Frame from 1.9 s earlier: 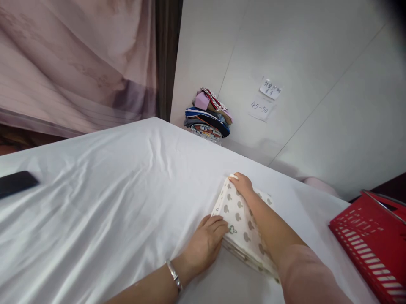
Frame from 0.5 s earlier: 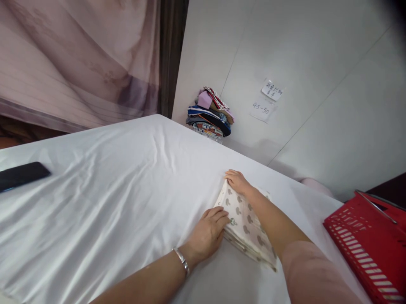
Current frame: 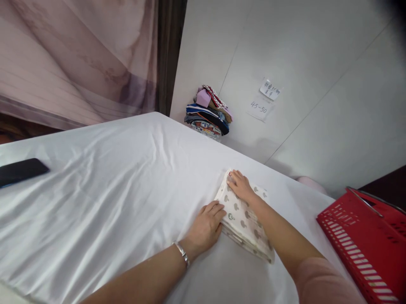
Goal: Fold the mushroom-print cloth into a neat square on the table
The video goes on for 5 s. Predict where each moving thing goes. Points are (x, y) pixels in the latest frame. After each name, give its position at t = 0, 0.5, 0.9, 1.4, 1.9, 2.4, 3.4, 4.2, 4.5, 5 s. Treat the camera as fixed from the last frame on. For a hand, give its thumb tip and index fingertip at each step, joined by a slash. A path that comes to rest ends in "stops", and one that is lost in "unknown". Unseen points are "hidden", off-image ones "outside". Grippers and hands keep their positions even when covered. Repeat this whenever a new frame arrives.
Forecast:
left hand: (218, 224)/(228, 215) (217, 222)/(227, 213) (218, 219)/(227, 212) (216, 217)/(224, 208) (213, 217)/(218, 203) (217, 217)/(218, 215) (221, 216)/(221, 219) (220, 218)/(222, 209) (216, 214)/(222, 206) (216, 214)/(218, 206)
right hand: (228, 181)/(229, 173) (227, 184)/(228, 176) (257, 225)/(254, 215) (265, 252)/(259, 241) (240, 229)/(235, 222) (241, 226)/(236, 219) (237, 231)/(232, 227) (239, 228)/(232, 227) (239, 229)/(232, 226) (238, 225)/(232, 218)

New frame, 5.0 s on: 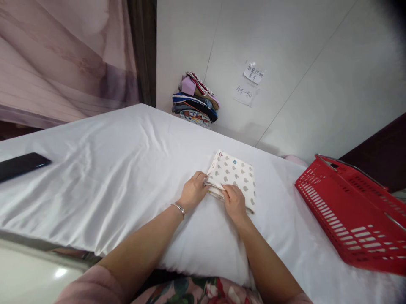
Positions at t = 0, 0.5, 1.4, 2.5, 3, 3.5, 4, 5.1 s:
left hand: (207, 185)/(209, 179) (211, 193)/(213, 194) (212, 194)/(214, 196) (214, 190)/(213, 193) (214, 190)/(213, 194) (212, 188)/(214, 191) (210, 192)/(213, 191) (211, 193)/(216, 189)

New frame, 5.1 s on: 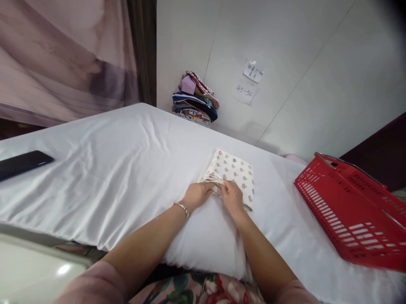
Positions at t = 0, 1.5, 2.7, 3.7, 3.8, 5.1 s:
left hand: (211, 190)/(216, 186) (209, 185)/(212, 177) (208, 187)/(212, 182) (204, 186)/(210, 183) (204, 186)/(210, 183) (207, 187)/(212, 183)
right hand: (223, 185)/(220, 184) (220, 193)/(217, 184) stops

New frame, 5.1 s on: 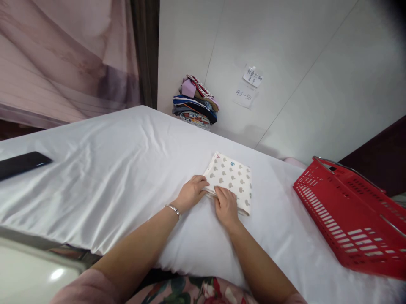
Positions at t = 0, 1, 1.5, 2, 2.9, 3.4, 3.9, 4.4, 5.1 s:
folded cream mushroom-print cloth: (228, 179) (228, 180) (228, 179) (228, 178) (228, 182) (232, 191) (232, 193) (223, 185) (225, 176)
left hand: (205, 190)/(210, 186) (208, 191)/(211, 187) (209, 193)/(212, 186) (209, 189)/(210, 187) (205, 185)/(205, 185) (228, 229)/(236, 222) (220, 209)/(222, 212) (218, 208)/(220, 212) (215, 199)/(215, 205)
right hand: (218, 197)/(214, 187) (219, 198)/(214, 188) (235, 209)/(232, 197) (235, 208)/(232, 196) (245, 194)/(249, 187) (253, 187)/(249, 177) (237, 172)/(241, 166) (226, 165)/(226, 158) (223, 189)/(221, 192)

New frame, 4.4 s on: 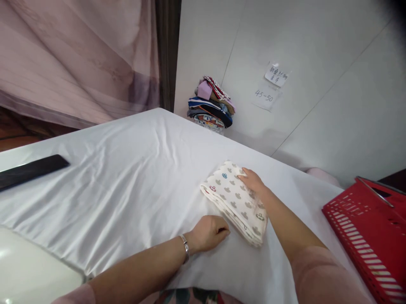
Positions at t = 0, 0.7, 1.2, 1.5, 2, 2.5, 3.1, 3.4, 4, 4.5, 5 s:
left hand: (227, 233)/(229, 237) (225, 222)/(224, 228) (223, 210)/(224, 209) (223, 212)/(227, 208) (221, 210)/(222, 215) (225, 215)/(227, 209) (220, 209)/(220, 211) (224, 214)/(225, 208) (220, 210)/(221, 209) (222, 185)/(221, 190) (219, 187)/(214, 185)
right hand: (240, 176)/(241, 168) (235, 208)/(232, 211) (234, 209)/(229, 209) (231, 211)/(227, 210) (235, 209)/(229, 206) (229, 211)/(228, 207) (234, 209)/(230, 206) (228, 211)/(228, 206) (235, 207)/(232, 203) (234, 208)/(230, 203) (231, 209)/(225, 204)

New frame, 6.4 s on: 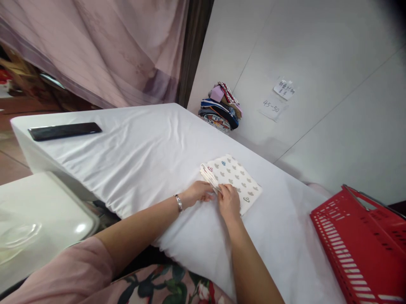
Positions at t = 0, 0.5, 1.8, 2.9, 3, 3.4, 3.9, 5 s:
left hand: (218, 189)/(219, 188) (213, 182)/(217, 178) (213, 186)/(220, 179) (212, 184)/(217, 182) stops
right hand: (221, 192)/(218, 187) (222, 192)/(218, 185) (226, 191)/(223, 189) (229, 194)/(225, 193) (229, 194)/(225, 192) (235, 203)/(230, 198) (239, 211)/(231, 197) (229, 214)/(229, 199)

